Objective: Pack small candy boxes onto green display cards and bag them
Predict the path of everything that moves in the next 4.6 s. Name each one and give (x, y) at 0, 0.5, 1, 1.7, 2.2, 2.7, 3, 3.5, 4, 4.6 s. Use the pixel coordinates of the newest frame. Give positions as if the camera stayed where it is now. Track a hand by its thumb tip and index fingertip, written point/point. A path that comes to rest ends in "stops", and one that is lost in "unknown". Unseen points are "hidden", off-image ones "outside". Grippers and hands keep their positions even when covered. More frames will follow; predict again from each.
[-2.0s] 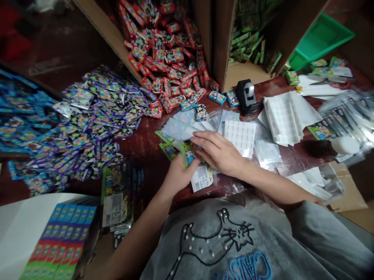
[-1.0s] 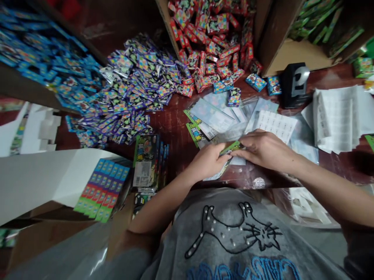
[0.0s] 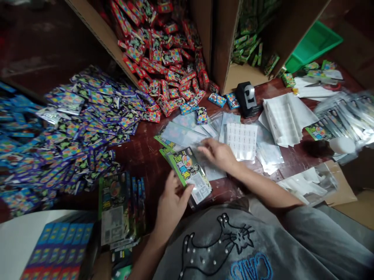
green display card in clear bag: (190, 174) (196, 169) (196, 169) (196, 169) (201, 169) (205, 174) (208, 173) (211, 174) (212, 172) (217, 175)
blue candy box: (188, 107) (201, 133) (214, 161) (223, 170) (228, 176) (242, 170) (232, 181) hidden hidden hidden
purple candy box: (202, 115) (206, 116) (231, 158) (241, 176) (242, 182) (252, 178) (241, 186) (235, 181) (237, 177) (240, 182)
left hand: (187, 181)/(176, 171) (199, 100)/(180, 98) (214, 169)/(216, 142) (229, 175)/(219, 164) (209, 188)/(216, 167) (204, 186)/(206, 163) (207, 184)/(211, 163) (209, 186)/(217, 165) (210, 184)/(217, 164) (216, 188)/(220, 166)
right hand: (199, 147)/(199, 142) (205, 126)/(201, 101) (234, 173)/(230, 146) (240, 189)/(239, 162) (233, 197)/(239, 164) (238, 183)/(250, 160) (231, 192)/(234, 165) (235, 195)/(233, 166) (238, 191)/(237, 164) (236, 198)/(239, 169)

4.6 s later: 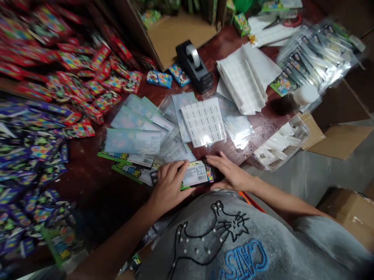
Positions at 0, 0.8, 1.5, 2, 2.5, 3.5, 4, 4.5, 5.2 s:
green display card in clear bag: (184, 175) (173, 173) (173, 173) (173, 173) (173, 175) (180, 170) (172, 175) (172, 181) (176, 187)
red candy box: hidden hidden (194, 142) (216, 163) (215, 161) (214, 163) (225, 156) (223, 160) (206, 178)
green candy box: hidden hidden (233, 127) (233, 154) (226, 163) (225, 164) (239, 156) (236, 161) (217, 172)
left hand: (192, 183)/(189, 161) (134, 81)/(127, 70) (191, 141)/(186, 133) (222, 166)/(214, 151) (216, 173)/(211, 144) (193, 178)/(191, 156) (205, 182)/(206, 171) (203, 175)/(203, 175) (184, 194)/(183, 170)
right hand: (211, 190)/(207, 160) outside (236, 125)/(244, 128) (233, 169)/(233, 142) (223, 173)/(213, 146) (218, 174)/(211, 152) (230, 172)/(227, 143) (228, 176)/(224, 145) (214, 187)/(196, 166)

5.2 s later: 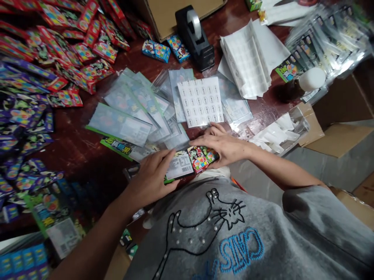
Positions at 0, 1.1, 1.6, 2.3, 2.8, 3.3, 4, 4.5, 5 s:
green display card in clear bag: (167, 167) hidden (184, 158) (179, 156) (175, 157) (173, 153) (178, 148) (183, 137) (180, 130)
red candy box: (198, 159) (194, 136) (179, 131) hidden hidden hidden hidden hidden hidden
green candy box: (209, 155) (205, 131) (193, 109) (177, 131) hidden hidden hidden hidden hidden
white label sheet: (200, 101) (200, 101) (200, 101) (200, 101) (200, 101) (200, 101) (189, 98) (182, 108) (181, 107)
right hand: (205, 169)/(188, 146) (211, 134)/(209, 128) (197, 120)/(203, 110) (187, 134)/(183, 131) (183, 140)/(185, 130) (174, 133)/(179, 134) (185, 89)/(179, 84) (187, 89)/(188, 89) (185, 86)/(187, 88)

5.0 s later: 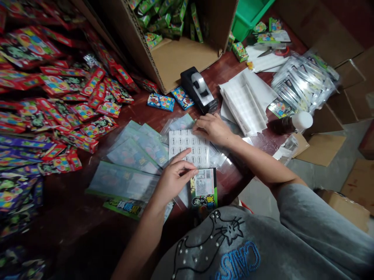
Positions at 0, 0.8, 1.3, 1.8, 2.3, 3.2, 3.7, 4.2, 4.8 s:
green display card in clear bag: (203, 191) (204, 191) (207, 199) (198, 199) (192, 189) (192, 222) (192, 231) (192, 240) (192, 249)
left hand: (198, 170)/(195, 172) (198, 170)/(194, 170) (201, 183)/(198, 179) (186, 188)/(168, 182) unknown
right hand: (194, 132)/(194, 132) (193, 150)/(179, 130) (208, 178)/(196, 155) (220, 184)/(223, 148) (208, 177)/(222, 138) (195, 202)/(194, 170) (186, 218)/(180, 174) (195, 236)/(181, 216) (184, 245)/(171, 231)

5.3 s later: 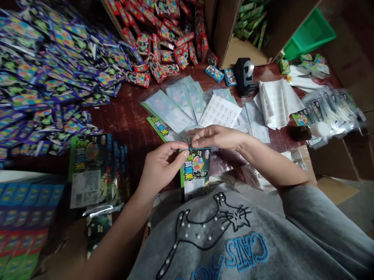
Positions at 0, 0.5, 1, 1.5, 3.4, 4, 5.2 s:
green display card in clear bag: (196, 173) (200, 172) (199, 170) (194, 169) (75, 170) stops
green display card in clear bag: hidden (163, 108) (163, 108) (163, 108) (167, 125) (176, 129) (130, 103)
left hand: (188, 153)/(186, 151) (202, 146)/(202, 144) (199, 141)/(196, 143) (193, 139)/(192, 143) (167, 118)/(154, 113) (178, 128)/(177, 126) (151, 107)/(136, 90)
right hand: (190, 149)/(193, 149) (200, 146)/(203, 146) (204, 135)/(205, 139) (193, 137)/(196, 141) (174, 122)/(178, 112) (173, 121)/(166, 106) (180, 110)/(185, 108)

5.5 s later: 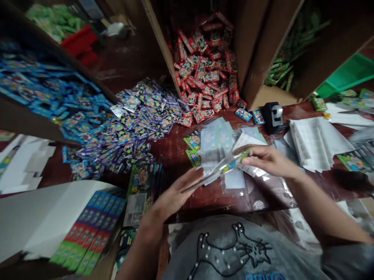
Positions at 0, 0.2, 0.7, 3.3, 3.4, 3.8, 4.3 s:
green display card in clear bag: (216, 170) (227, 198) (214, 180) (218, 165) (218, 165) (220, 167) (209, 170)
blue candy box: (243, 114) (243, 114) (243, 114) (266, 185) (266, 185) (254, 187) (243, 184)
purple candy box: hidden hidden hidden (216, 130) (249, 175) (240, 179) hidden
left hand: (182, 185)/(190, 168) (209, 204)/(215, 176) (221, 169)/(213, 172) (219, 133)/(214, 126) (248, 168)/(244, 160) (223, 182)/(227, 166) (207, 184)/(222, 174)
right hand: (237, 163)/(239, 166) (235, 181)/(232, 181) (216, 155)/(218, 159) (261, 201)/(262, 172) (261, 200)/(261, 172) (244, 200)/(238, 171) (238, 202)/(235, 175)

